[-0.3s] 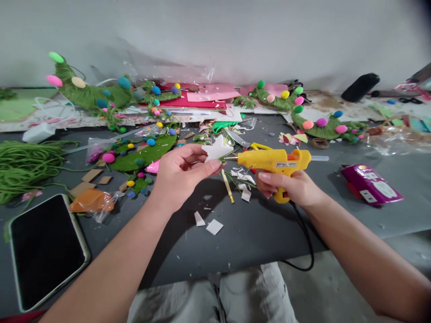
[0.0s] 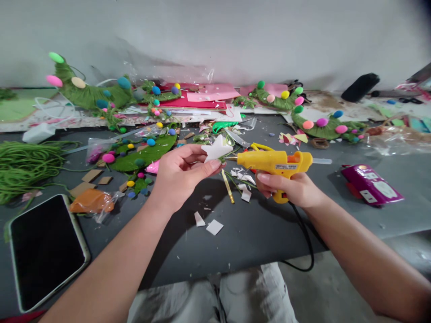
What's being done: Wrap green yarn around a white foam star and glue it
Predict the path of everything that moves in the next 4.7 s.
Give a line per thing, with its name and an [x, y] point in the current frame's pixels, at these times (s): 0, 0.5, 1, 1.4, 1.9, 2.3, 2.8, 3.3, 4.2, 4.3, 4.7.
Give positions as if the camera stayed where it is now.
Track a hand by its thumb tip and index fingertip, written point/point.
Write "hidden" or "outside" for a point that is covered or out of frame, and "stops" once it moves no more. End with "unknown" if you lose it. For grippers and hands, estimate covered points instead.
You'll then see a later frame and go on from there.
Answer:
yellow hot glue gun: [277, 166] [278, 167] [308, 146] [308, 152] [308, 150] [307, 149] [306, 142] [277, 161] [272, 169] stops
white foam star: [217, 150] [215, 150] [217, 151] [218, 151] [219, 152] [218, 152] [215, 150] [208, 144] [214, 148] stops
strand of green yarn: [223, 160] [222, 160] [224, 163] [224, 162] [226, 163] [225, 163] [222, 161] [215, 154] [220, 158] stops
left hand: [221, 164]/[213, 154] [221, 164]/[213, 153] [223, 166]/[213, 153] [223, 167]/[213, 154] [225, 167]/[216, 154] [223, 168]/[215, 155] [220, 165]/[212, 153] [213, 156]/[203, 154] [219, 162]/[212, 152] stops
right hand: [258, 176]/[265, 186] [258, 177]/[258, 179] [291, 149]/[301, 160] [307, 167]/[316, 161] [301, 177]/[307, 175] [301, 173]/[316, 177] [294, 152]/[302, 159] [257, 166]/[269, 187] [256, 177]/[258, 191] stops

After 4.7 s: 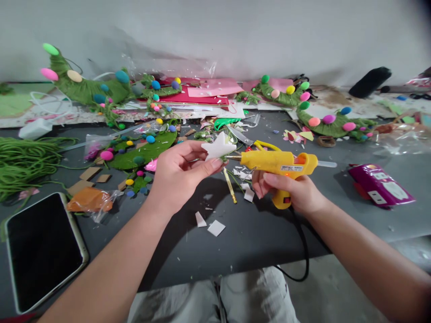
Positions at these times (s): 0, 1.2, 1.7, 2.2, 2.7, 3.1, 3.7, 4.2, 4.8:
yellow hot glue gun: [281, 168] [279, 175] [285, 173] [327, 145] [326, 152] stops
white foam star: [218, 147] [218, 147] [217, 145] [219, 146] [223, 149] [222, 151] [222, 155] [219, 151] [215, 150]
left hand: [223, 162]/[215, 151] [225, 165]/[214, 153] [221, 160]/[211, 152] [225, 163]/[215, 153] [228, 167]/[217, 158] [228, 170]/[223, 156] [229, 169]/[222, 158] [227, 165]/[219, 158] [225, 163]/[214, 155]
right hand: [263, 177]/[264, 193] [252, 183]/[260, 197] [256, 181]/[254, 183] [307, 151]/[319, 159] [267, 199]/[266, 179] [224, 171]/[230, 165] [229, 167]/[226, 170] [235, 166]/[230, 160] [227, 175]/[219, 161]

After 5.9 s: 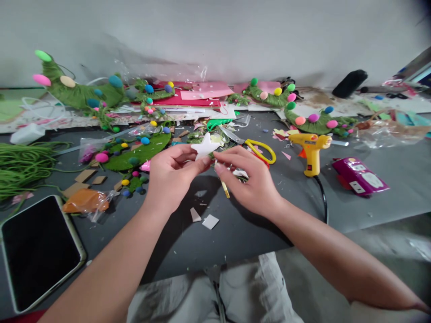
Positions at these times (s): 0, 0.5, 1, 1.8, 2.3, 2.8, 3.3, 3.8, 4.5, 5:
white foam star: [205, 147] [219, 168] [213, 163] [213, 165] [217, 166] [211, 184] [193, 171] [195, 143] [249, 96] [224, 144]
strand of green yarn: [213, 158] [219, 157] [219, 160] [220, 165] [141, 179] [11, 203] [164, 119] [203, 132] [210, 143] [216, 152]
left hand: [213, 160]/[204, 154] [208, 168]/[214, 147] [219, 169]/[219, 163] [220, 169]/[219, 169] [71, 176]/[55, 168] unknown
right hand: [220, 166]/[212, 157] [222, 160]/[221, 155] [221, 161]/[220, 157] [218, 163]/[221, 161] [219, 165]/[220, 155] [210, 182]/[209, 172] [187, 171]/[185, 150] [198, 141]/[193, 112] [252, 90]/[254, 95] [229, 138]/[230, 134]

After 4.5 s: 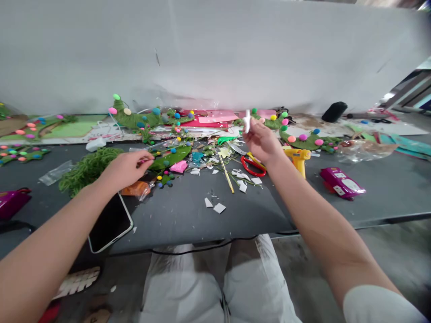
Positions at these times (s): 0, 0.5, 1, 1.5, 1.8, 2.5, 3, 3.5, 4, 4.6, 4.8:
white foam star: [246, 122] [231, 149] [218, 159] [214, 166] [216, 167] [220, 172] [221, 176] [220, 171] [219, 176] [218, 172] [217, 172]
strand of green yarn: [222, 149] [225, 154] [222, 161] [226, 161] [226, 161] [234, 164] [234, 163] [224, 176] [226, 177] [224, 173] [224, 172]
left hand: [154, 163]/[154, 162] [138, 152]/[141, 148] [222, 159]/[218, 153] [216, 162]/[218, 155] [220, 168]/[220, 163] [223, 174]/[222, 171] [225, 178]/[224, 175] [224, 174]/[224, 170] [224, 178]/[223, 173] [224, 174]/[222, 170] [223, 173]/[223, 169]
right hand: [248, 119]/[249, 122] [234, 145]/[234, 144] [221, 157]/[219, 153] [234, 154]/[231, 163] [234, 159]/[231, 167] [246, 152]/[254, 159] [249, 142]/[248, 147] [226, 168]/[216, 167] [229, 176]/[231, 179] [226, 170]/[228, 173] [228, 167]/[231, 171]

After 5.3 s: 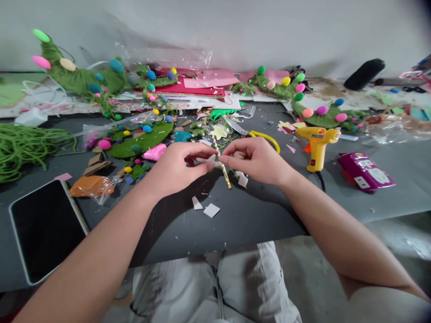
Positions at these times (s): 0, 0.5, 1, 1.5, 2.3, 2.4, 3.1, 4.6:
white foam star: [211, 162] [207, 151] [215, 166] [209, 156] [215, 168] [215, 169] [205, 146] [214, 164]
strand of green yarn: [218, 161] [213, 156] [217, 173] [216, 163] [218, 174] [217, 175] [212, 154] [217, 171]
left hand: [218, 165]/[218, 157] [215, 153]/[211, 141] [221, 169]/[219, 160] [217, 160]/[213, 149] [219, 171]/[222, 164] [218, 173]/[221, 165] [212, 150]/[205, 139] [219, 168]/[220, 162]
right hand: [218, 162]/[223, 165] [222, 162]/[214, 159] [221, 165]/[220, 168] [222, 165]/[219, 167] [223, 164]/[220, 167] [223, 165]/[222, 168] [225, 157]/[215, 160] [223, 162]/[218, 164]

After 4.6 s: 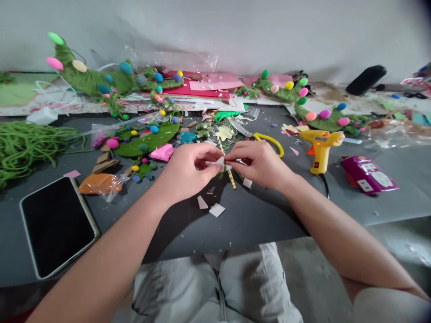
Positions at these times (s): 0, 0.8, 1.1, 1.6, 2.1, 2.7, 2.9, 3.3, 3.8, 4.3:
white foam star: [220, 164] [217, 151] [219, 166] [211, 145] [218, 162] [218, 152] [220, 161] [214, 156] [218, 147] [213, 157]
strand of green yarn: [222, 170] [222, 159] [224, 170] [218, 154] [223, 164] [222, 160] [224, 167] [221, 161] [222, 155] [220, 162]
left hand: [225, 167]/[226, 162] [223, 155]/[218, 146] [225, 170]/[226, 166] [220, 148]/[213, 140] [223, 166]/[227, 161] [224, 154]/[221, 145] [228, 166]/[228, 160] [223, 157]/[224, 152] [222, 151]/[220, 139] [221, 159]/[222, 154]

